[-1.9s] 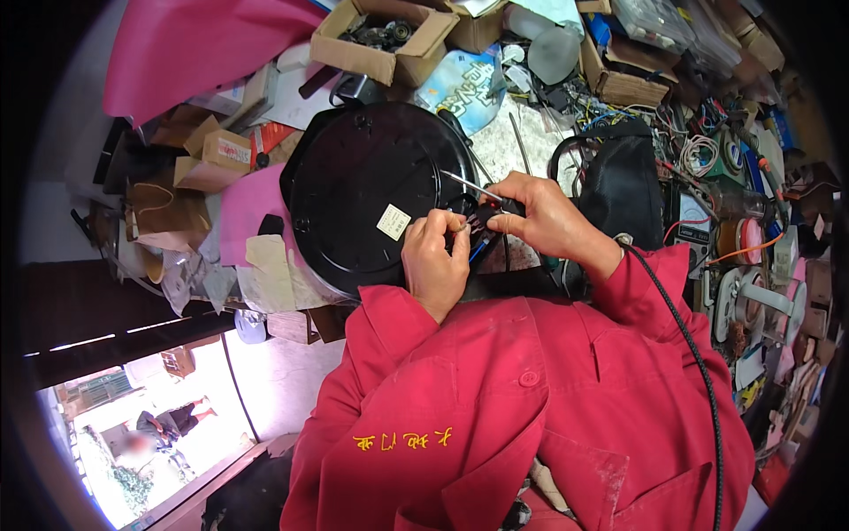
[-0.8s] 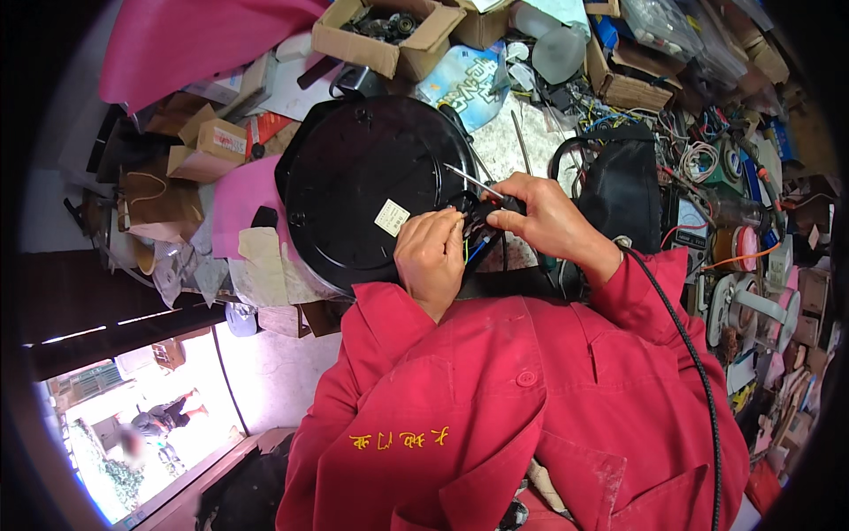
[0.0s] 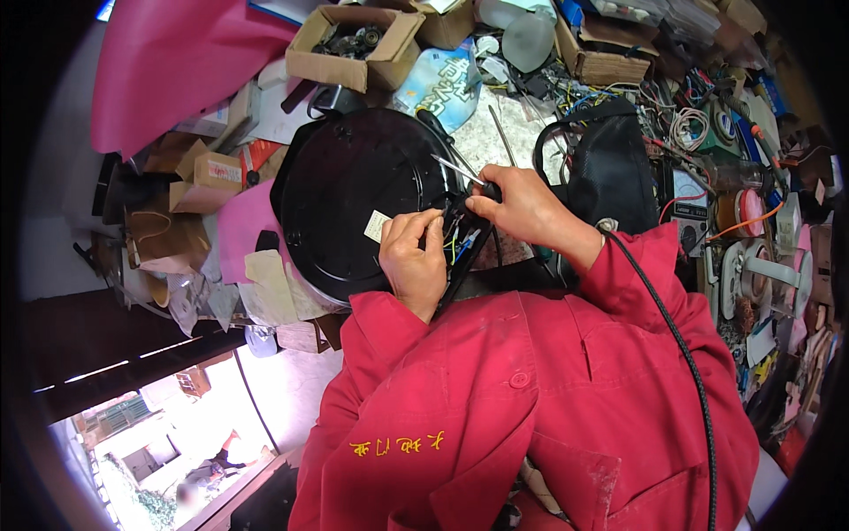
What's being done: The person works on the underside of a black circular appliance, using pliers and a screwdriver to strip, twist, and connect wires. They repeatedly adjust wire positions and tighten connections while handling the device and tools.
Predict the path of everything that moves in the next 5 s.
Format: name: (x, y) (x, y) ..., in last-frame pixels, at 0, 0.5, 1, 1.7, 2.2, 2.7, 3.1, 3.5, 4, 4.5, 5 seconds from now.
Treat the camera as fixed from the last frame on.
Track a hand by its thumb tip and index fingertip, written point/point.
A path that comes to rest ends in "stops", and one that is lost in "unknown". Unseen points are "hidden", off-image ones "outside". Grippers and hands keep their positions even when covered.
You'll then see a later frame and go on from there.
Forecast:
short green-handled screwdriver: (478, 182) (474, 186) (528, 210) (534, 189) stops
metal needle-nose pliers: hidden hidden hidden hidden (579, 261) (579, 261) (579, 261) (569, 255) (563, 256) (565, 280) (541, 258)
bunch of colored appliance wires: (455, 239) (454, 241) (447, 245) (440, 242) (434, 240) (435, 239) (438, 242) (442, 245) (453, 240) stops
left hand: (437, 220)/(434, 213) (438, 223)/(439, 215) (429, 226)/(430, 217) (420, 225)/(421, 216) (418, 223)/(418, 215) (419, 222)/(419, 213) (421, 223)/(420, 214) (423, 225)/(425, 217) (437, 228)/(436, 218) stops
right hand: (470, 203)/(483, 192) (461, 208)/(480, 199) (540, 229)/(536, 198) (532, 273)/(531, 244) (615, 269)/(657, 246) (645, 215)/(654, 196) (640, 233)/(645, 210) (567, 280)/(575, 263) (567, 268)/(574, 267) (592, 300)/(585, 310) (554, 274)/(540, 287)

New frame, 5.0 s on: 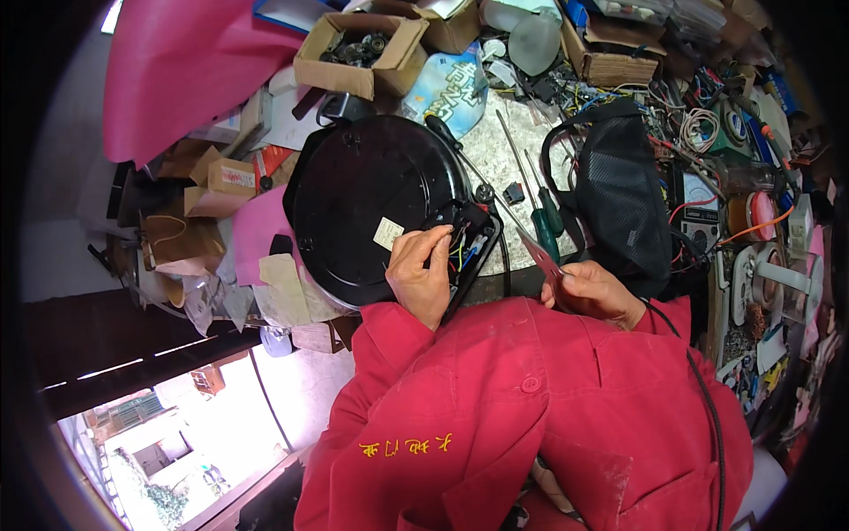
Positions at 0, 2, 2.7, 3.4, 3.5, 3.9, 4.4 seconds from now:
metal needle-nose pliers: (548, 264) (506, 231) stops
right hand: (561, 280)/(547, 293) (532, 237)/(535, 228) (535, 239)/(542, 230) (532, 242)/(532, 222) (531, 243)/(533, 223) (533, 241)/(537, 225) (530, 244)/(535, 230)

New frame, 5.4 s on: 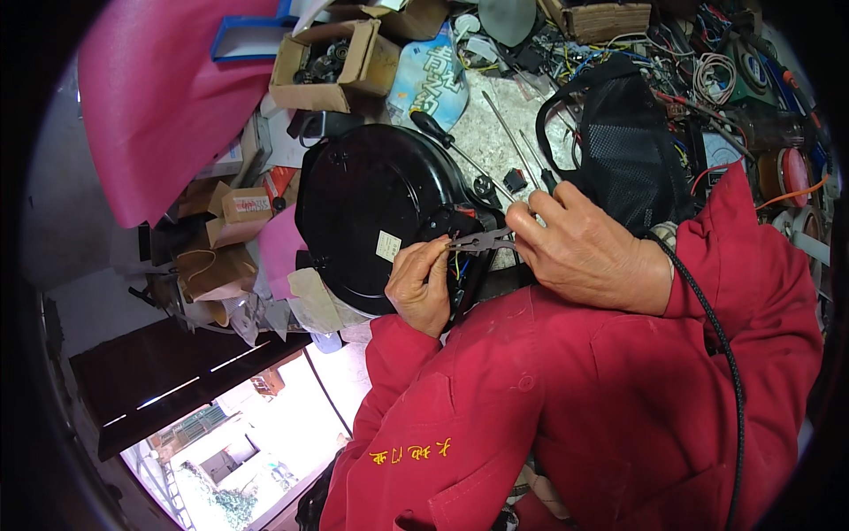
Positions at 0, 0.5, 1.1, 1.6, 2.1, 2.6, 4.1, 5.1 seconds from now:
metal needle-nose pliers: (500, 239) (498, 241) (493, 245) (492, 243) (490, 239) (484, 248) (475, 246) (472, 251)
right hand: (529, 249)/(533, 231) (526, 248)/(533, 237) (534, 253)/(544, 241) (537, 249)/(545, 235) (528, 238)/(529, 219) (526, 244)/(527, 226) (523, 244)/(521, 215) (523, 245)/(513, 215)

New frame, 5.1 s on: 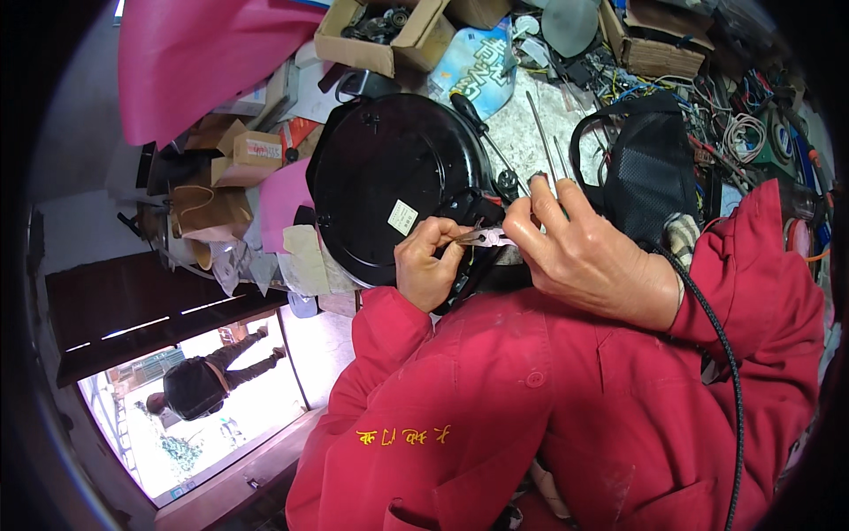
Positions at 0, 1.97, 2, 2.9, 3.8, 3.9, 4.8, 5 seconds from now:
metal needle-nose pliers: (496, 236) (602, 132) (603, 133) (541, 135) (535, 142) stops
left hand: (460, 238)/(457, 234) (464, 237)/(455, 236) (464, 236)/(455, 236) (465, 226)/(456, 226) (462, 220)/(449, 223) (460, 223)/(448, 223) (455, 225)/(455, 226) (465, 231)/(463, 226)
right hand: (543, 243)/(541, 212) (605, 168)/(627, 165) (601, 169)/(622, 165) (559, 158)/(559, 152) (552, 187)/(549, 170) (551, 187)/(549, 171) (559, 186)/(556, 174) (560, 188)/(559, 176)

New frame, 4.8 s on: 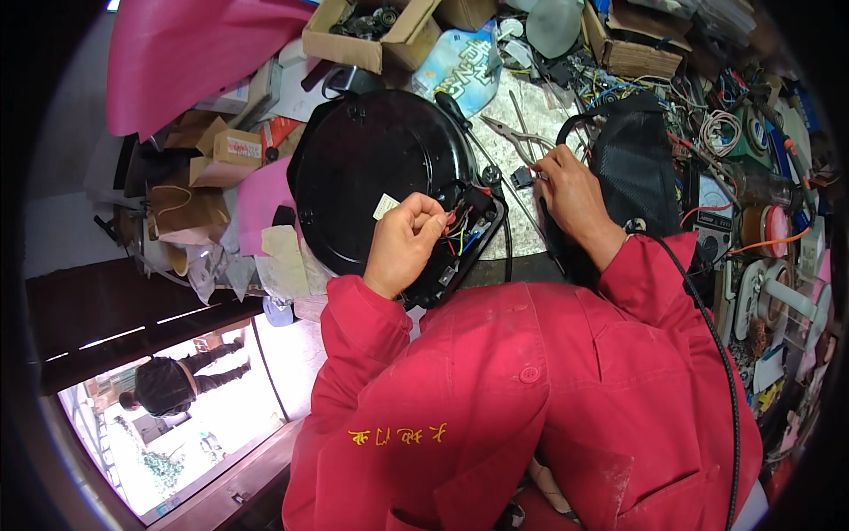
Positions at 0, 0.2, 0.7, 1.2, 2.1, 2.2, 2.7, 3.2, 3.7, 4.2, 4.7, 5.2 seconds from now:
small black power socket: (523, 177) (522, 176) (521, 177) (519, 177) (516, 193) (508, 196) (499, 203) (485, 219) (479, 225) (474, 223) stops
bunch of colored appliance wires: (458, 232) (462, 234) (468, 231) (468, 230) (473, 225) (474, 225) (477, 226) (474, 223) (469, 222) (468, 223) (472, 229) (472, 230)
left hand: (440, 219)/(440, 220) (451, 224)/(449, 220) (461, 224)/(454, 218) (456, 218)/(449, 215) (457, 222)/(456, 214) (457, 221)/(456, 213) (462, 222)/(459, 215) (464, 229)/(459, 225) (466, 234)/(463, 231) (467, 236)/(465, 231) (464, 244)/(469, 234) (464, 244)/(468, 233)
right hand: (541, 181)/(539, 170) (542, 183)/(541, 171) (544, 184)/(541, 175) (538, 184)/(533, 170) (527, 212)/(521, 177) (521, 215)/(514, 179) (520, 220)/(510, 186) (513, 233)/(499, 204) (509, 242)/(492, 217) (509, 236)/(488, 217) (507, 249)/(490, 225) (507, 249)/(488, 226)

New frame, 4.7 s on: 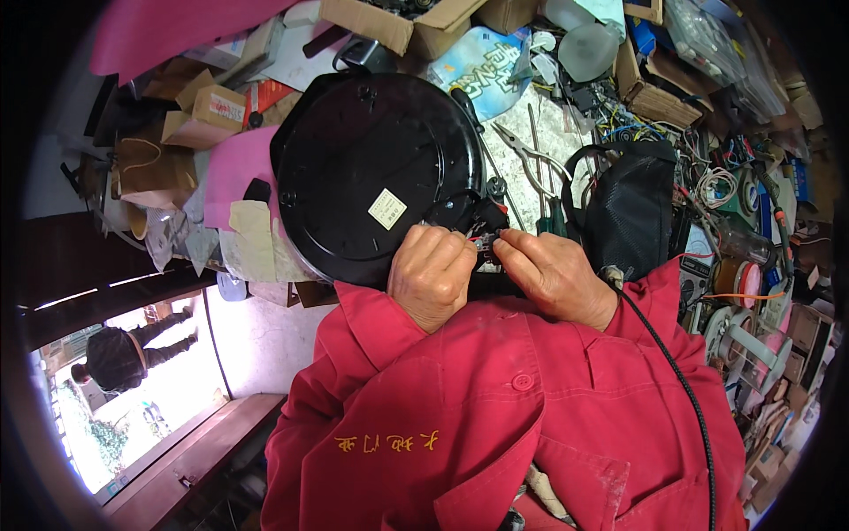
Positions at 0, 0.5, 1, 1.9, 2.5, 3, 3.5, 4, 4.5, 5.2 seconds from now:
left hand: (465, 257)/(473, 248) (465, 257)/(473, 248) (465, 257)/(475, 248) (462, 256)/(470, 249) (464, 276)/(475, 260) (463, 273)/(472, 260) (466, 262)/(469, 257) (473, 247)/(466, 249) stops
right hand: (508, 269)/(497, 244) (509, 269)/(496, 244) (509, 269)/(499, 246) (502, 271)/(496, 248) (508, 280)/(505, 267) (507, 279)/(502, 264) (509, 283)/(497, 260) (517, 268)/(514, 249) (514, 269)/(511, 244) (511, 270)/(506, 249)

